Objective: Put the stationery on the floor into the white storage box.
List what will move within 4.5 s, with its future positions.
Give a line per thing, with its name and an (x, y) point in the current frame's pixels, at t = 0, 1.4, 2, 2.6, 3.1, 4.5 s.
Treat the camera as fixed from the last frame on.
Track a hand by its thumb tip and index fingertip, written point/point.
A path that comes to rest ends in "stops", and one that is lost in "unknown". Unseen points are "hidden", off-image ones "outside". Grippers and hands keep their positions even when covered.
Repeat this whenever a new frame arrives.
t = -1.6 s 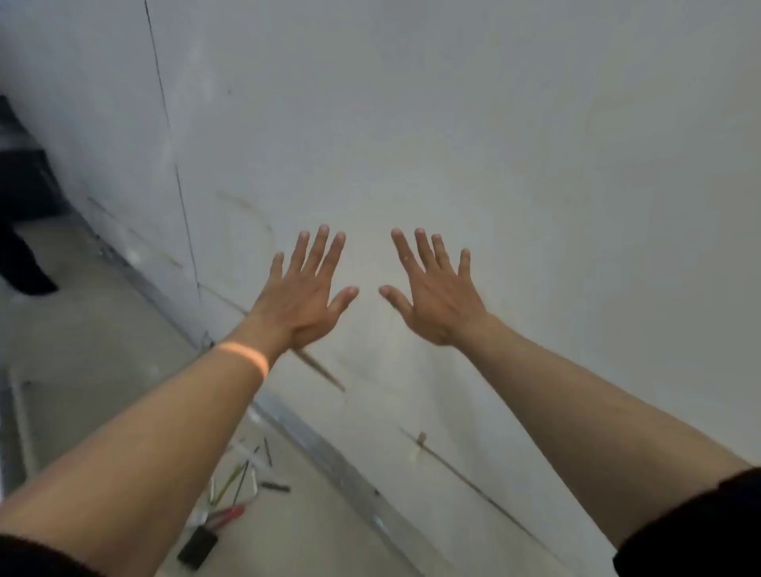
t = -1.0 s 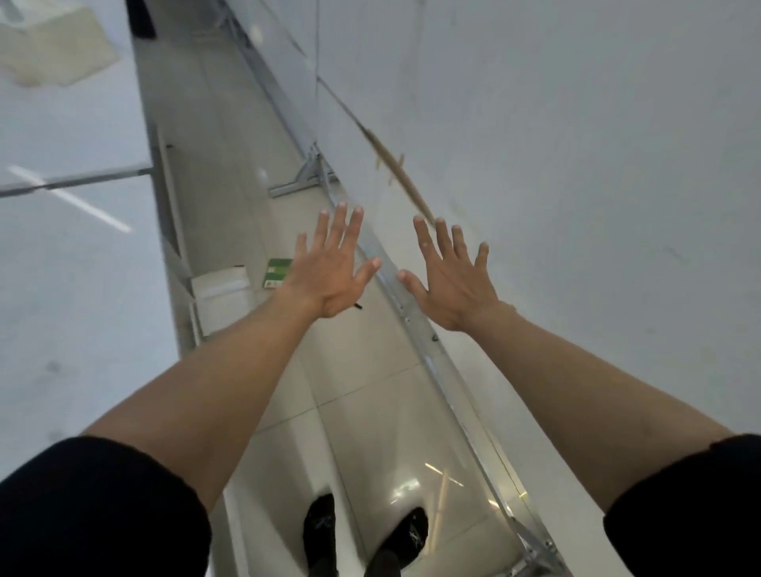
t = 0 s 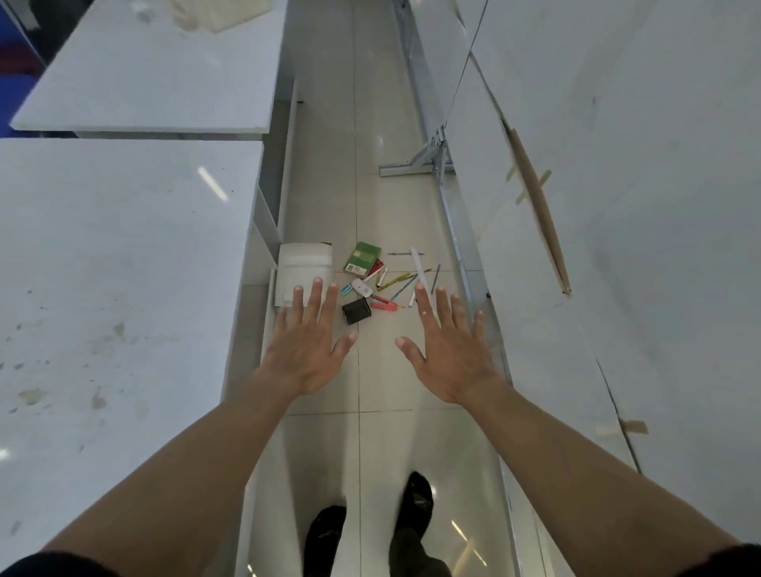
left hand: (354, 330)/(331, 281) (379, 313)/(370, 294) (370, 280)/(366, 270) (374, 273)/(359, 256) (376, 272)/(358, 255) (355, 246)/(353, 251)
right hand: (401, 334)/(425, 283) (391, 306)/(396, 286) (376, 286)/(375, 277) (377, 267)/(375, 263) (378, 265)/(379, 267) (363, 250)/(360, 250)

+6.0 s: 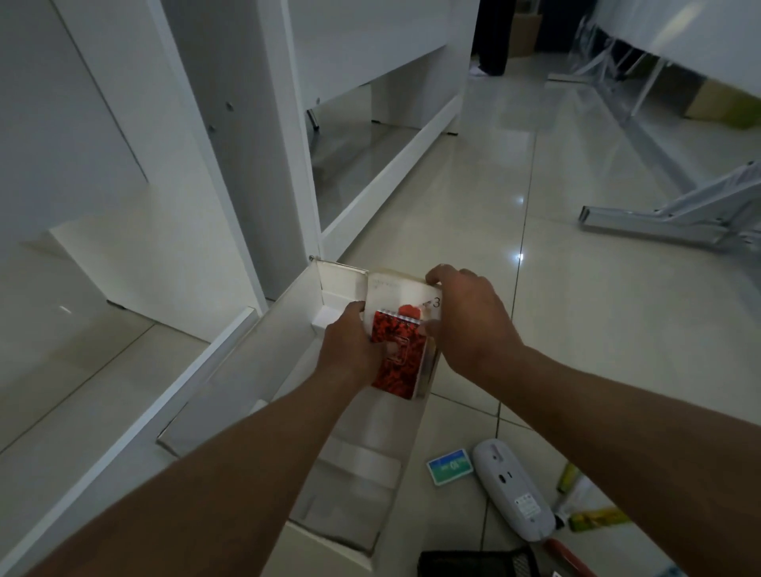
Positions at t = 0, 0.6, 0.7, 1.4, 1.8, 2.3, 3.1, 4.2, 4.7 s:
book and red spiral notepad stack: (400, 339) (403, 347) (407, 349) (421, 358) stops
computer mouse: (514, 488) (514, 488) (514, 488) (514, 488) (526, 508) (558, 459) (351, 369) (393, 422) (394, 428)
left hand: (397, 345)/(375, 310) (403, 375)/(379, 346) (401, 377)/(381, 351) (546, 432)/(559, 410) (511, 504)/(541, 466) (552, 471)/(554, 419) (357, 354)/(363, 365) (375, 443)/(404, 399) (533, 382)/(563, 362)
right hand: (422, 324)/(429, 279) (429, 317)/(419, 305) (432, 312)/(420, 303) (546, 440)/(549, 426) (554, 527)/(558, 503) (546, 472)/(553, 457) (378, 363)/(372, 346) (437, 352)/(428, 344) (527, 421)/(521, 425)

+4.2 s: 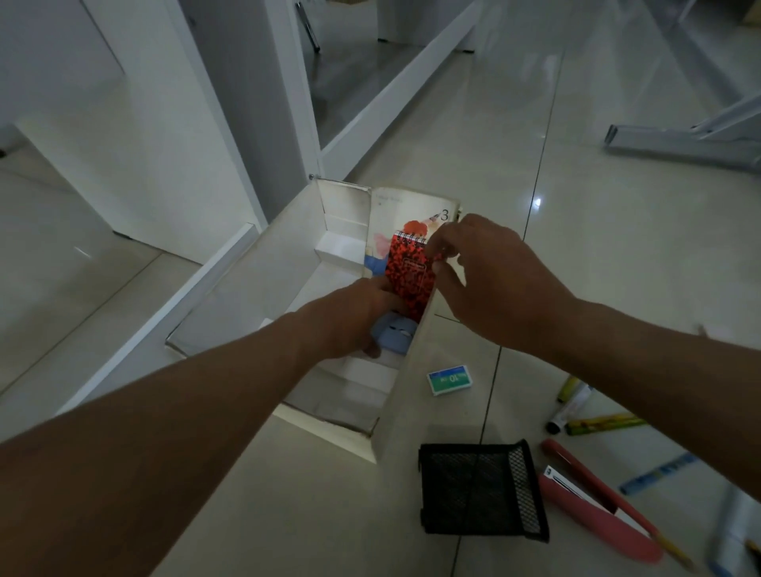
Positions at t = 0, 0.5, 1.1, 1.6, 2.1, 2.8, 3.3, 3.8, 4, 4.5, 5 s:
small green and blue eraser: (449, 379) (449, 379) (479, 292) (512, 198) (369, 342) (381, 355) (381, 360) (390, 358) stops
left hand: (378, 356)/(407, 316) (537, 285)/(571, 266) (460, 391)/(471, 341) (531, 207)/(519, 190) (369, 365)/(377, 326) (384, 339)/(382, 314) (394, 351)/(386, 323) (379, 337)/(376, 329) (387, 207)/(402, 207) (643, 362)/(653, 315) (690, 395)/(686, 369)
right hand: (438, 258)/(430, 252) (529, 330)/(523, 334) (601, 410)/(592, 407) (505, 238)/(513, 196) (377, 300)/(383, 300) (393, 317)/(386, 284) (395, 318)/(384, 282) (389, 303)/(392, 298) (416, 239)/(408, 250) (651, 379)/(635, 334) outside

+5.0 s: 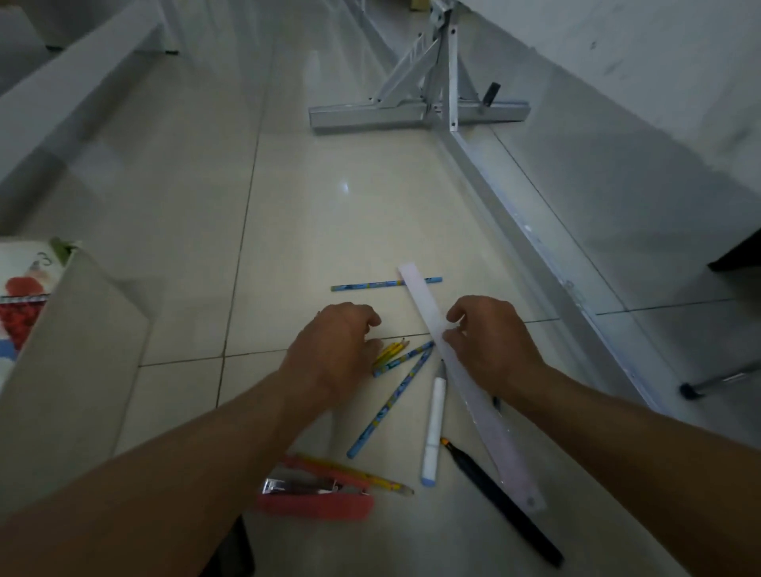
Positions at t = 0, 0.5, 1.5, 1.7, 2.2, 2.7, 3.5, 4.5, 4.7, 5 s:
ruler in red and clear sleeve: (468, 387) (468, 386) outside outside outside outside outside outside stops
black mesh pen holder: (234, 552) (234, 552) (234, 552) (234, 552) (234, 552) (234, 552) (234, 552) (234, 552) (228, 550) (230, 510)
left hand: (379, 339)/(377, 316) (439, 347)/(423, 317) (5, 26)/outside outside outside outside outside outside/(262, 462) outside/(222, 464) (230, 566)/(201, 490)
right hand: (448, 331)/(452, 321) (439, 342)/(449, 333) outside outside outside outside outside (256, 468)/(254, 447) (238, 514)/(234, 462) (247, 466)/(243, 432)

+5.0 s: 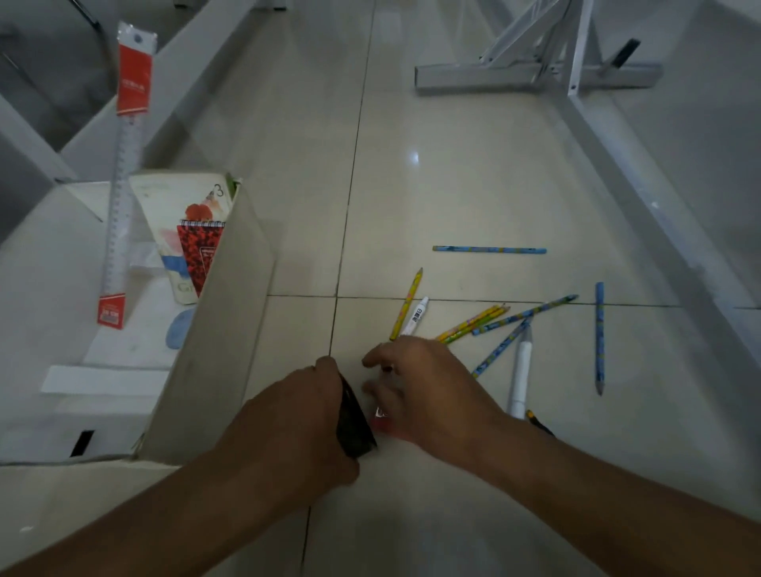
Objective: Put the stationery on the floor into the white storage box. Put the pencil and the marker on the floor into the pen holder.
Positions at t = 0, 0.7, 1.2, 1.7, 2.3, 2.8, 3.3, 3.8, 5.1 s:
black mesh pen holder: (351, 422) (358, 291) (353, 293) (349, 303) (348, 313) (346, 314) (348, 309) stops
bunch of yellow and blue pencils: (473, 324) (426, 349) (442, 366) (453, 345) (456, 345) (438, 364) (438, 350) (438, 355) (440, 295)
left hand: (358, 463)/(338, 398) (397, 303)/(345, 258) (390, 314)/(335, 263) (382, 325)/(334, 279) (384, 331)/(330, 277) (381, 331)/(327, 277) (383, 333)/(333, 281) (382, 335)/(333, 280) (386, 331)/(338, 281)
right hand: (370, 389)/(364, 360) (451, 317)/(465, 313) (457, 325)/(465, 313) (516, 307)/(501, 306) (538, 320)/(525, 314) (468, 325)/(450, 323) (438, 311)/(466, 314) (436, 310)/(446, 305) (441, 271)/(450, 263)

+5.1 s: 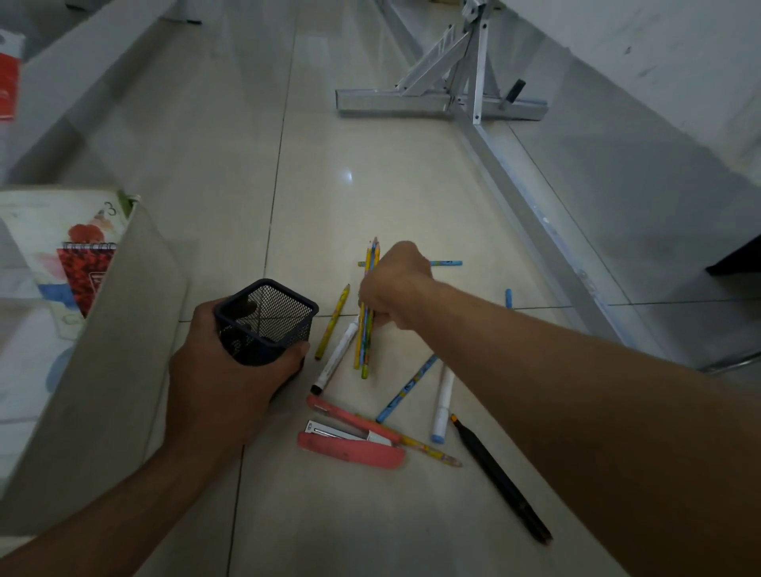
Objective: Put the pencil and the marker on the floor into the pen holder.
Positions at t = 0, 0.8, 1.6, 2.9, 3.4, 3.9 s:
black mesh pen holder: (265, 327) (259, 324) (264, 323) (256, 305) (256, 314) (246, 322)
bunch of yellow and blue pencils: (367, 309) (281, 259) (277, 283) (261, 262) (263, 271) (253, 278)
blue patterned pencil: (438, 263) (438, 263) (438, 263) (414, 293) (331, 337) (326, 322)
short yellow pencil: (332, 322) (332, 322) (332, 322) (332, 322) (332, 322) (316, 341)
left hand: (307, 350)/(254, 302) (304, 346)/(251, 299) (305, 347)/(254, 300) (302, 329)/(242, 281) (301, 336)/(241, 291) (292, 344)/(232, 300)
right hand: (365, 286)/(374, 278) (261, 267)/(262, 260) (296, 217)/(298, 218) (408, 297)/(417, 287) (327, 318)/(336, 308) (315, 317)/(329, 306)

